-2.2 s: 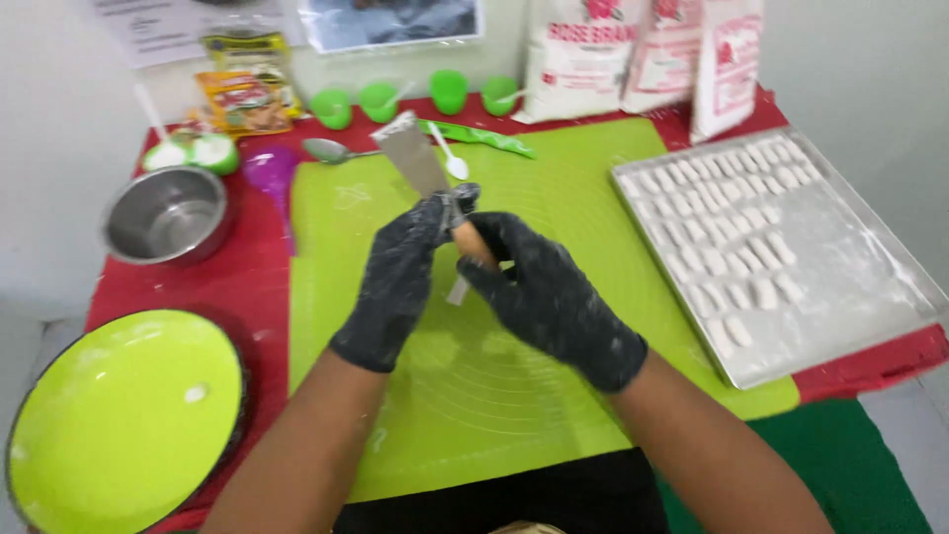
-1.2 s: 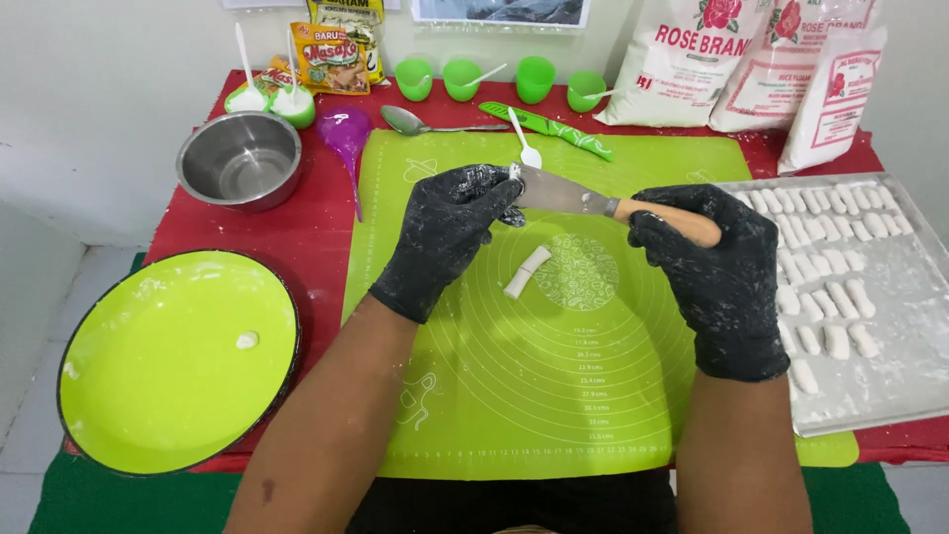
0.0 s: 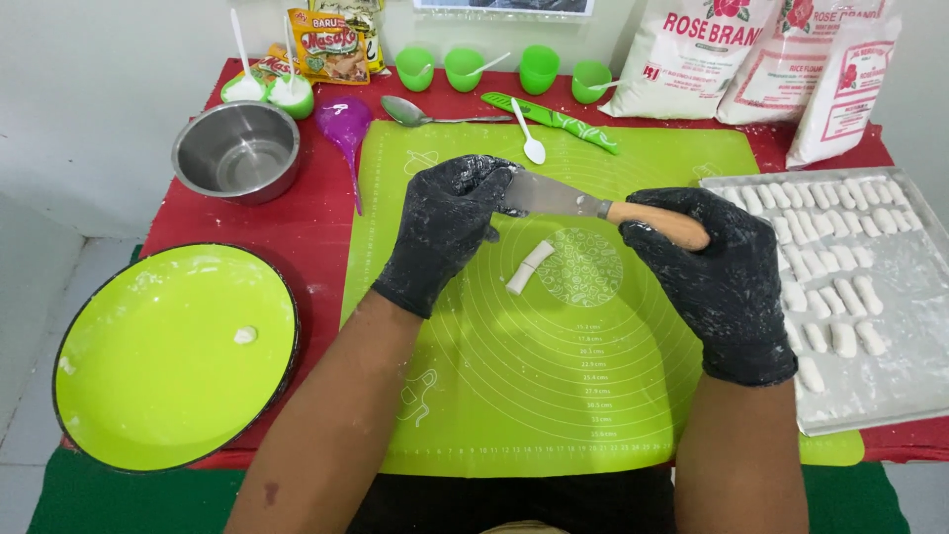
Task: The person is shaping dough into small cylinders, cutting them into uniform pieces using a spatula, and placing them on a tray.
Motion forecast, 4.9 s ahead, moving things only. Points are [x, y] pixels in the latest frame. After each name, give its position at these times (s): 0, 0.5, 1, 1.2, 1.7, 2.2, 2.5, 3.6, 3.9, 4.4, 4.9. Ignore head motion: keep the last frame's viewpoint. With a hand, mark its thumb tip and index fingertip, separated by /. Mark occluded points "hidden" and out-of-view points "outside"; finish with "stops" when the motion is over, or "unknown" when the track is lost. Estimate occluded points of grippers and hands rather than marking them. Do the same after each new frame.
metal spatula with wooden handle: [603, 209] [611, 204] [597, 215] [618, 200] [638, 179] [627, 185] [629, 182] [621, 188] [617, 193] [608, 200] [650, 187]
left hand: [504, 172]/[515, 171] [513, 182]/[514, 167] [508, 171]/[514, 174] [485, 177]/[501, 159] [353, 106]/[377, 100] [191, 337]/[210, 318] [213, 347]/[238, 317] [229, 345]/[231, 309] [215, 342]/[222, 317] [168, 328]/[189, 305] [362, 295]/[365, 247]
right hand: [629, 226]/[635, 202] [639, 225]/[642, 202] [627, 239]/[628, 214] [648, 229]/[648, 200] [663, 215]/[664, 195] [650, 210]/[646, 202] [652, 209]/[646, 204] [641, 216]/[647, 204] [640, 218]/[647, 201] [633, 223]/[639, 203] [685, 188]/[679, 180]

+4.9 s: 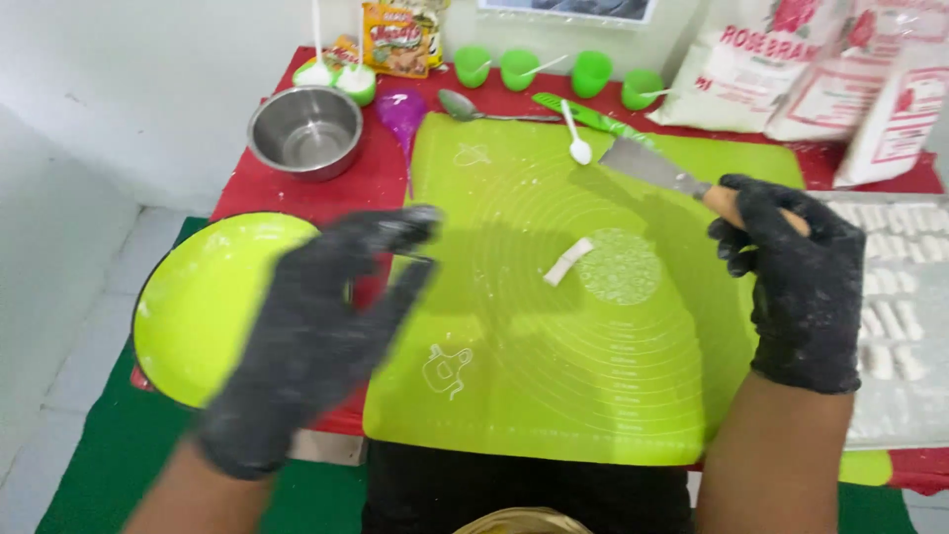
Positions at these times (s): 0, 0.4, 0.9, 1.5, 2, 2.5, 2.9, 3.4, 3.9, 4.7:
metal spatula with wooden handle: [697, 188] [697, 285] [660, 290] [650, 277] [648, 272] [654, 273] [653, 268] [652, 269] [653, 267] [627, 223]
left hand: [424, 262]/[430, 219] [579, 233]/[607, 188] [583, 236]/[591, 205] [576, 240]/[593, 211] [566, 245]/[591, 209] [580, 241]/[590, 204] [575, 245]/[591, 206] [574, 246]/[591, 205] [575, 245]/[592, 206] [542, 202]/[559, 171]
right hand: [732, 191]/[726, 184] [709, 306]/[722, 280] [682, 317]/[678, 285] [675, 302]/[669, 273] [671, 296]/[668, 267] [679, 294]/[676, 267] [675, 289]/[671, 262] [675, 290]/[672, 264] [676, 286]/[676, 259] [638, 215]/[642, 205]

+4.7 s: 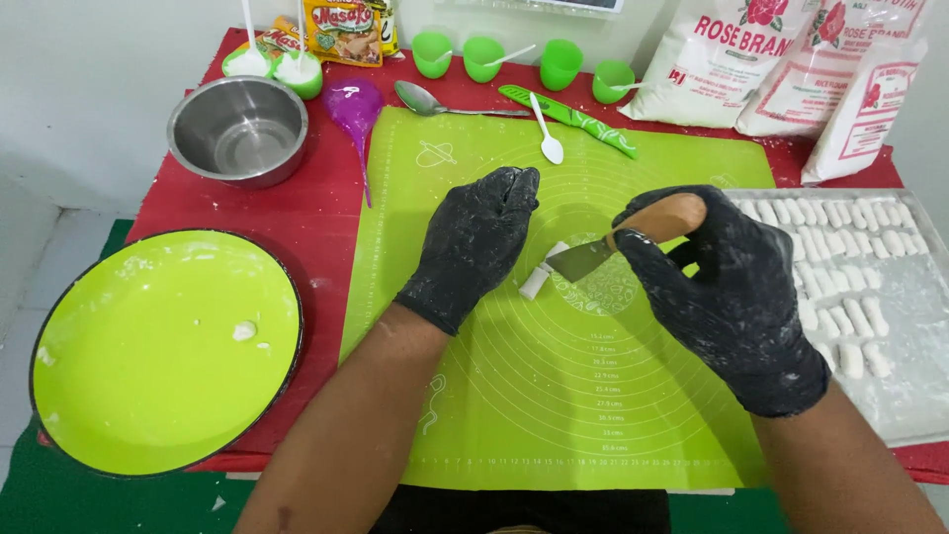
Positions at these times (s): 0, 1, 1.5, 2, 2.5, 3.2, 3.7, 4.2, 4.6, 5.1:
metal spatula with wooden handle: [615, 239] [589, 243] [678, 305] [634, 289] [639, 288] [638, 288] [643, 286] [625, 280] [643, 273] [901, 335]
small white dough cylinder: [555, 255] [555, 255] [555, 255] [555, 255] [555, 255] [555, 255] [555, 255] [557, 251] [567, 235] [811, 258]
left hand: [516, 206]/[534, 174] [511, 208]/[535, 172] [560, 246]/[565, 215] [550, 265]/[569, 224] [550, 263]/[567, 221] [552, 260]/[568, 216] [553, 258]/[566, 213] [547, 260]/[568, 219] [553, 228]/[571, 187] [573, 197]/[590, 181]
right hand: [627, 230]/[632, 219] [584, 229]/[600, 219] [710, 342]/[707, 290] [663, 313]/[653, 281] [666, 313]/[663, 283] [665, 312]/[663, 283] [670, 309]/[667, 280] [648, 301]/[636, 275] [667, 294]/[660, 269] [926, 368]/[939, 338]

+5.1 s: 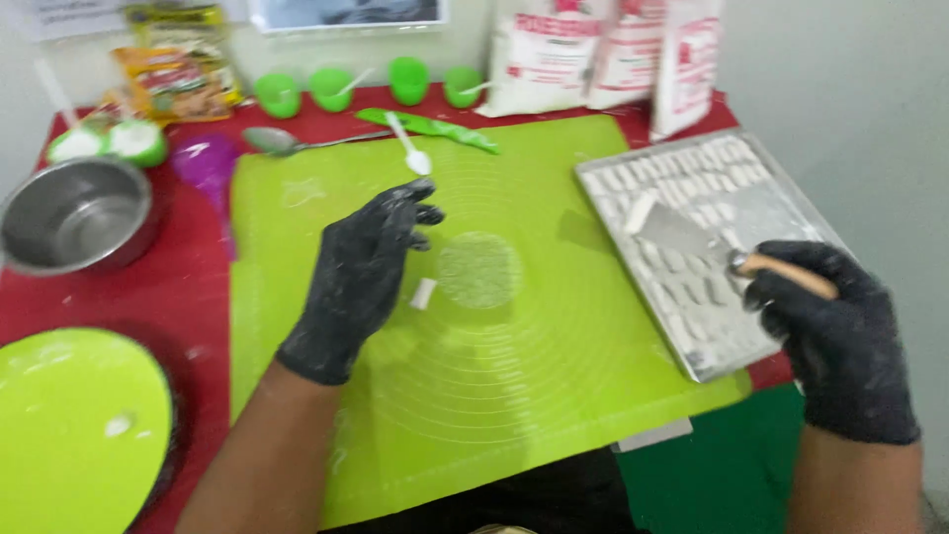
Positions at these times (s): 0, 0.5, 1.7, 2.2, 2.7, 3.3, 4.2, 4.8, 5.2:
metal spatula with wooden handle: [733, 260] [929, 196] [809, 165] [784, 171] [776, 184] [789, 164] [807, 160] [813, 166] [814, 166]
small white dough cylinder: [641, 212] [820, 181] [745, 203] hidden hidden hidden hidden hidden hidden
left hand: [409, 210]/[427, 189] [471, 199]/[484, 162] [786, 57]/[796, 55] [784, 42]/[787, 51] [773, 34]/[784, 43] [797, 139]/[806, 95] [823, 169]/[834, 129] [824, 175]/[833, 153] [824, 177]/[843, 131]
right hand: [755, 283]/[760, 254] outside [831, 147]/[839, 144] [773, 160]/[797, 158] [763, 187]/[777, 170] [783, 166]/[794, 158] [790, 227]/[775, 212] [726, 270]/[736, 252] [727, 268]/[734, 256]

